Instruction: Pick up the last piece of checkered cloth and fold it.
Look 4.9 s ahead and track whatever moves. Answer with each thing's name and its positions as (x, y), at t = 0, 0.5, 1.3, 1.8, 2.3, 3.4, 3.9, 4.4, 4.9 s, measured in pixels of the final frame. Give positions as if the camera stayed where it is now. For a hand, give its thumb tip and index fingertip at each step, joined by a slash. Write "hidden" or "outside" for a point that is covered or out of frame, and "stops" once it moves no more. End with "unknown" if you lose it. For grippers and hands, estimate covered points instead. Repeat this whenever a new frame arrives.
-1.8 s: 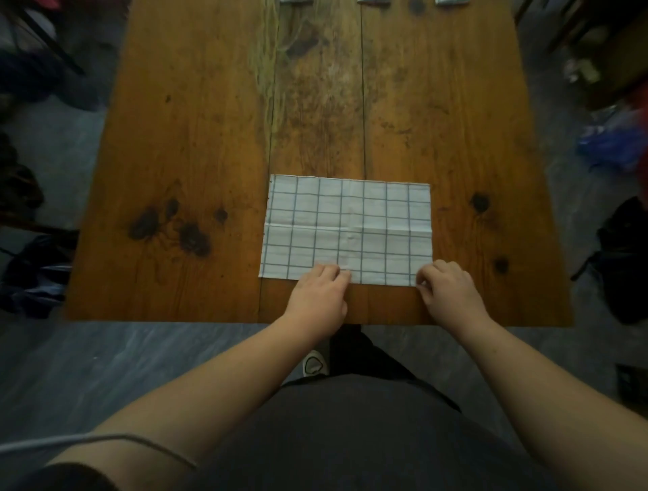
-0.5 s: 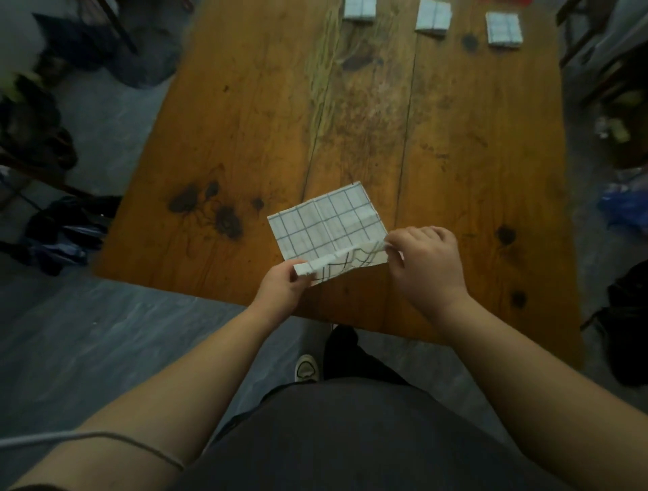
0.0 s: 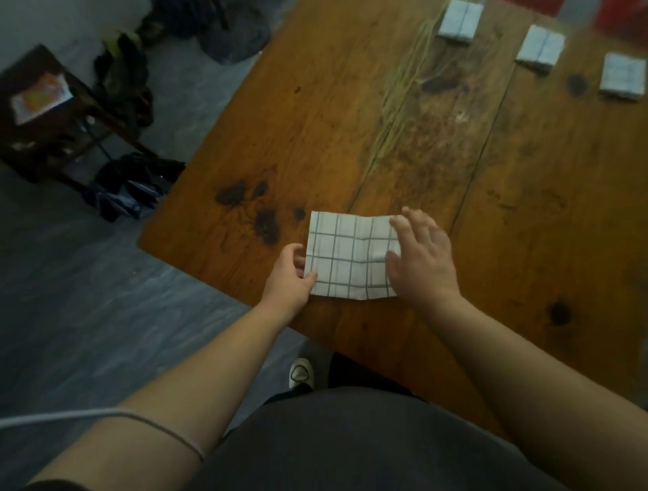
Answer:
white checkered cloth: (354, 256) (362, 260) (360, 263) (358, 264) (359, 262) (358, 259) (374, 261) (353, 251) (352, 256)
left hand: (315, 270)/(302, 244) (346, 327)/(346, 287) (343, 328)/(347, 290) (319, 325)/(318, 285) (314, 322)/(321, 286) (352, 282)/(354, 249) (360, 290)/(369, 256) (297, 279)/(313, 250) (331, 294)/(350, 270)
right hand: (390, 254)/(394, 218) (361, 342)/(352, 305) (343, 330)/(353, 294) (367, 330)/(384, 297) (385, 336)/(397, 303) (395, 264)/(415, 263) (395, 268)/(400, 255) (354, 254)/(349, 256) (382, 258)/(378, 232)

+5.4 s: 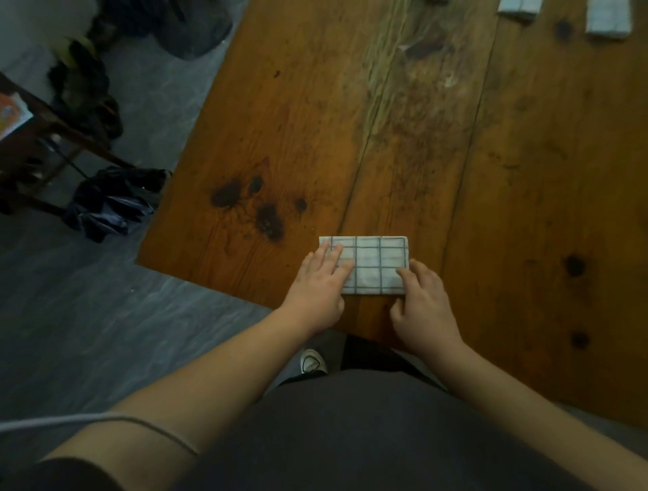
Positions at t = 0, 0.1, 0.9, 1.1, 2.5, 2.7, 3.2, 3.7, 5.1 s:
white checkered cloth: (363, 265) (363, 266) (361, 267) (362, 266) (361, 263) (361, 262) (335, 263) (340, 272) (365, 278)
left hand: (339, 289)/(350, 254) (342, 300)/(353, 260) (343, 326)/(331, 281) (361, 328)/(355, 285) (360, 285)/(354, 238) (358, 284)/(353, 237) (306, 296)/(308, 265) (325, 297)/(327, 270) (341, 286)/(347, 256)
right hand: (396, 298)/(401, 265) (384, 304)/(386, 267) (383, 325)/(394, 287) (363, 326)/(365, 289) (384, 272)/(396, 263) (397, 251)/(403, 250) (351, 272)/(338, 263) (365, 270)/(351, 251) (384, 297)/(386, 265)

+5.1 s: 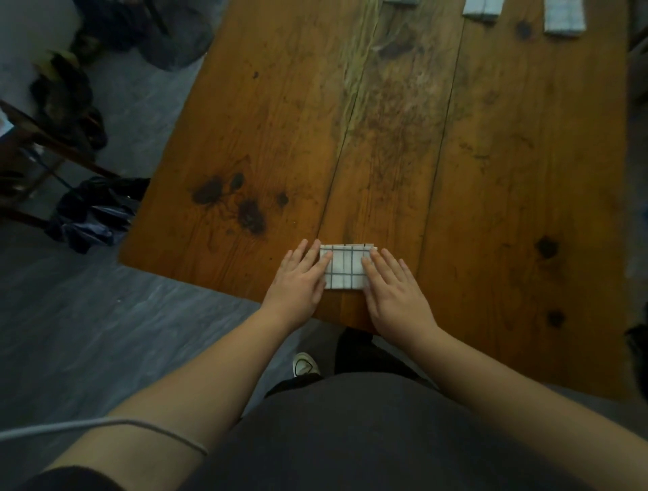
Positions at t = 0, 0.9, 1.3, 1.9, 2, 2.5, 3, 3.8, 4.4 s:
white checkered cloth: (346, 266) (349, 267) (348, 268) (347, 263) (347, 263) (300, 265) (56, 394) outside outside
left hand: (324, 276)/(328, 246) (346, 315)/(344, 276) (322, 312)/(326, 278) (327, 264)/(338, 252) (323, 255)/(335, 245) (254, 247)/(286, 254) (26, 405)/(18, 393) outside outside
right hand: (365, 283)/(366, 253) (345, 316)/(351, 279) (366, 310)/(361, 282) (352, 287)/(344, 274) (350, 286)/(343, 275) (313, 260)/(309, 258) (60, 388)/(62, 372) outside outside

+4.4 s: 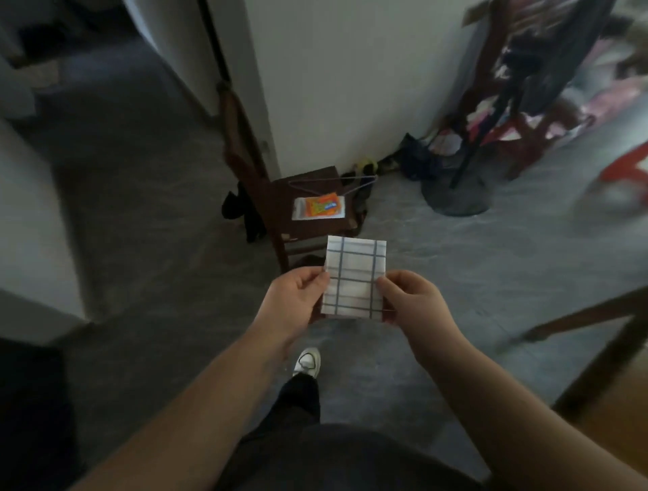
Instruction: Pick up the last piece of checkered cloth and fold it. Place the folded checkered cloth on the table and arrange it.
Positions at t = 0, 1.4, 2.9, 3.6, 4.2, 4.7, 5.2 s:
white checkered cloth: (354, 277) outside outside outside outside outside outside
left hand: (326, 275)/(335, 273) outside outside outside outside outside outside
right hand: (378, 279)/(370, 286) outside outside outside outside outside outside

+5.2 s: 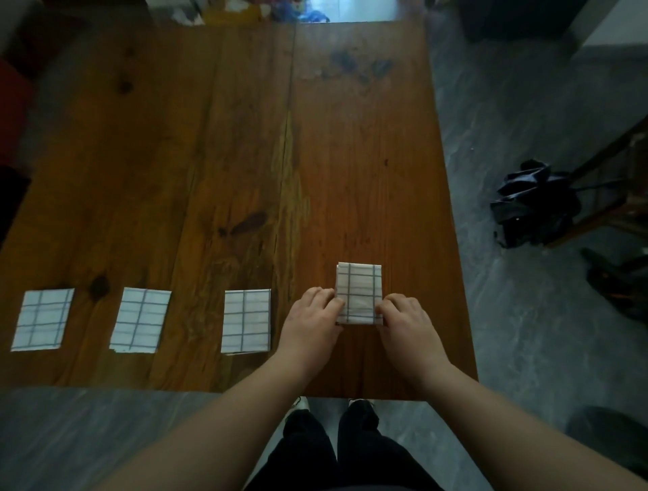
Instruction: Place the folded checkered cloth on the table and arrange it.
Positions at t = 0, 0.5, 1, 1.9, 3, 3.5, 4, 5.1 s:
folded white checkered cloth: (246, 321) (246, 321) (246, 321) (253, 304) (270, 290) stops
folded white checkered cloth: (140, 320) (140, 320) (140, 320) (140, 320) (140, 320) (140, 320) (140, 319) (181, 283)
left hand: (342, 319)/(342, 288) (340, 320)/(341, 295) (305, 319)/(310, 295) (230, 324)/(234, 290) (246, 314)/(251, 282) (226, 316)/(231, 284) (113, 336)/(119, 310) (151, 306)/(161, 278)
right hand: (379, 319)/(374, 303) (373, 318)/(368, 304) (358, 330)/(354, 311) (258, 332)/(261, 309) (276, 318)/(277, 295) (263, 319)/(266, 295) (138, 342)/(147, 315) (180, 307)/(186, 287)

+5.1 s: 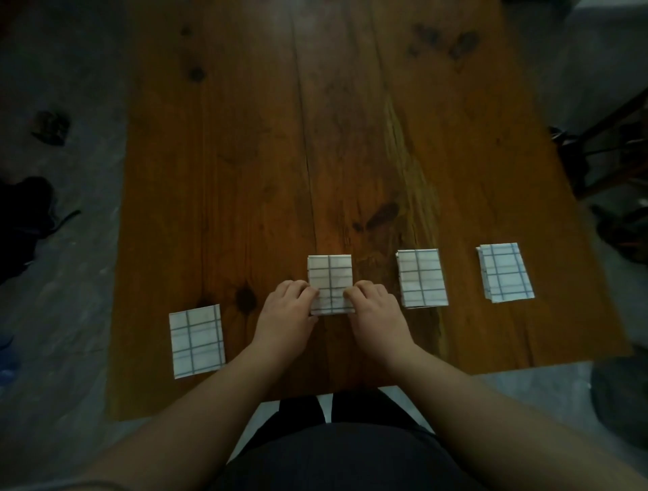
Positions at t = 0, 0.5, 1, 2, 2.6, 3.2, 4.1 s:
folded white checkered cloth: (197, 341) (197, 341) (197, 341) (197, 339) (229, 302) (248, 287) (241, 292)
left hand: (317, 312)/(316, 282) (316, 313)/(315, 285) (320, 310)/(320, 284) (165, 384)/(165, 351) (201, 333)/(206, 303) (226, 313)/(231, 286) (214, 320)/(219, 295)
right hand: (348, 309)/(344, 288) (348, 309)/(345, 288) (351, 309)/(347, 287) (205, 379)/(203, 350) (237, 330)/(236, 308) (258, 314)/(257, 293) (252, 319)/(249, 297)

